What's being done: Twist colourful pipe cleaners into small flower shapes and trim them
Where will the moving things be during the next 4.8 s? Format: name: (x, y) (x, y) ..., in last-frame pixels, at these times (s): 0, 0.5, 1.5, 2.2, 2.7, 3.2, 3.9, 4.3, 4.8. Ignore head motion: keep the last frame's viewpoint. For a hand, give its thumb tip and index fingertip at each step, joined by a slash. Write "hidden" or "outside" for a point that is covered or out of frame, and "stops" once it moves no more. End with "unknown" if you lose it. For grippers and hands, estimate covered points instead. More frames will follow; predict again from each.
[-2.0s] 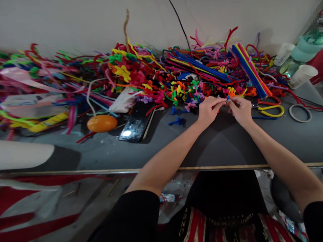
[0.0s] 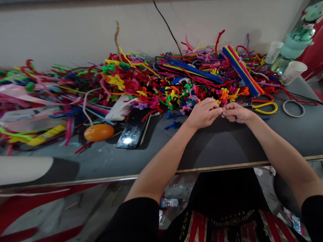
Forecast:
blue pipe cleaner: (222, 110) (220, 106) (218, 109) (219, 106) (218, 108) (218, 109) (218, 106) (219, 103) (219, 104)
left hand: (218, 112)/(221, 114) (217, 104)/(217, 105) (218, 107)/(214, 109) (219, 104)/(216, 105) (219, 103)/(214, 110) (220, 107)/(216, 111) (219, 101)/(216, 108) (219, 104)/(219, 104) (217, 104)/(216, 107)
right hand: (222, 114)/(224, 116) (219, 109)/(220, 111) (213, 111)/(219, 115) (217, 108)/(221, 112) (216, 110)/(218, 113) (217, 111)/(219, 114) (216, 109)/(220, 113) (216, 106)/(220, 110) (222, 106)/(221, 106)

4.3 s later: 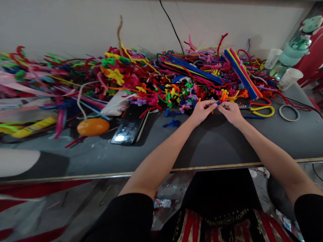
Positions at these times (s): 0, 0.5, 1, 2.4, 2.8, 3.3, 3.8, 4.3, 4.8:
blue pipe cleaner: (219, 104) (218, 104) (222, 104) (219, 104) (221, 110) (221, 110) (220, 110) (220, 106) (219, 102)
right hand: (216, 107)/(219, 111) (221, 107)/(220, 107) (225, 100)/(224, 101) (218, 106)/(221, 108) (220, 112)/(229, 112) (219, 112)/(223, 112) (218, 111)/(223, 112) (218, 110)/(223, 111) (217, 104)/(221, 105)

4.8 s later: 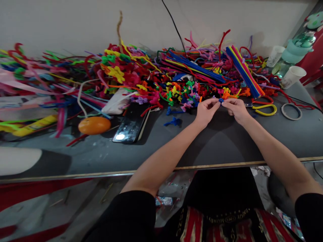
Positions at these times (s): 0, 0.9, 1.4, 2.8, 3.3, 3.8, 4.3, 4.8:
blue pipe cleaner: (221, 101) (221, 104) (223, 112) (221, 104) (220, 106) (219, 105) (221, 104) (223, 102)
left hand: (222, 102)/(221, 101) (216, 102)/(222, 99) (218, 111)/(225, 110) (218, 100)/(217, 102) (221, 100)/(216, 108) (221, 100)/(218, 106) (219, 105)/(219, 105) (221, 105)/(220, 105)
right hand: (219, 103)/(223, 104) (220, 106)/(225, 107) (223, 114)/(227, 114) (221, 105)/(220, 106) (219, 104)/(222, 106) (219, 104)/(221, 106) (221, 105)/(220, 106) (229, 97)/(228, 97)

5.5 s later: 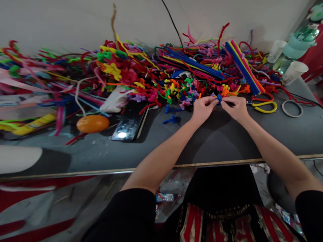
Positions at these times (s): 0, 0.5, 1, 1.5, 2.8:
blue pipe cleaner: (220, 99) (222, 108) (225, 112) (222, 106) (219, 103)
left hand: (219, 100)/(218, 101) (217, 105)/(223, 104) (219, 110)/(226, 109) (218, 106)/(218, 108) (218, 100)/(216, 107)
right hand: (221, 102)/(218, 102) (222, 111)/(225, 112) (225, 113)/(227, 115) (220, 109)/(220, 109) (220, 104)/(219, 104)

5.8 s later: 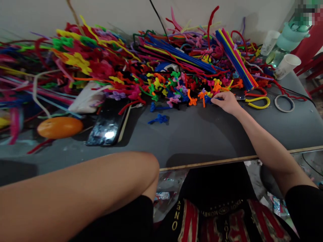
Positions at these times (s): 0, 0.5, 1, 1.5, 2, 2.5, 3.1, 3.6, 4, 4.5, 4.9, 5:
blue pipe cleaner: (208, 100) (209, 100) (211, 94) (212, 96) (211, 94) (210, 95) (212, 94) (212, 93) (216, 96) (212, 93) stops
right hand: (210, 99)/(210, 103) (210, 100)/(211, 103) (213, 95)/(212, 97) (216, 97)/(212, 96) (217, 94)/(213, 93) (218, 93)/(214, 92) (219, 93)/(216, 94) (221, 89)/(217, 85) (214, 88)/(213, 91) (212, 92)/(210, 93) (213, 94)/(210, 98) (214, 95)/(210, 99)

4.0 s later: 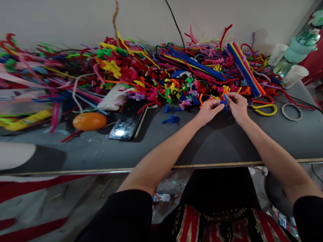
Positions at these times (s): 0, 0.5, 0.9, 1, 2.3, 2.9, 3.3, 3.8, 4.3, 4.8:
blue pipe cleaner: (225, 101) (221, 98) (220, 99) (220, 98) (222, 111) (223, 107) (222, 108) (221, 105) (221, 103) (225, 108)
left hand: (227, 105)/(225, 109) (220, 99)/(221, 101) (221, 99)/(218, 107) (221, 99)/(217, 109) (221, 109)/(222, 110) (221, 105)/(220, 106) (219, 107)/(218, 108) (219, 102)/(219, 106) (219, 102)/(218, 106) (227, 109)/(224, 112)
right hand: (223, 95)/(222, 97) (221, 97)/(219, 99) (222, 100)/(219, 103) (222, 100)/(219, 104) (222, 113)/(224, 113) (223, 108)/(221, 108) (222, 110)/(221, 110) (221, 107)/(221, 108) (224, 102)/(221, 103) (221, 99)/(223, 102)

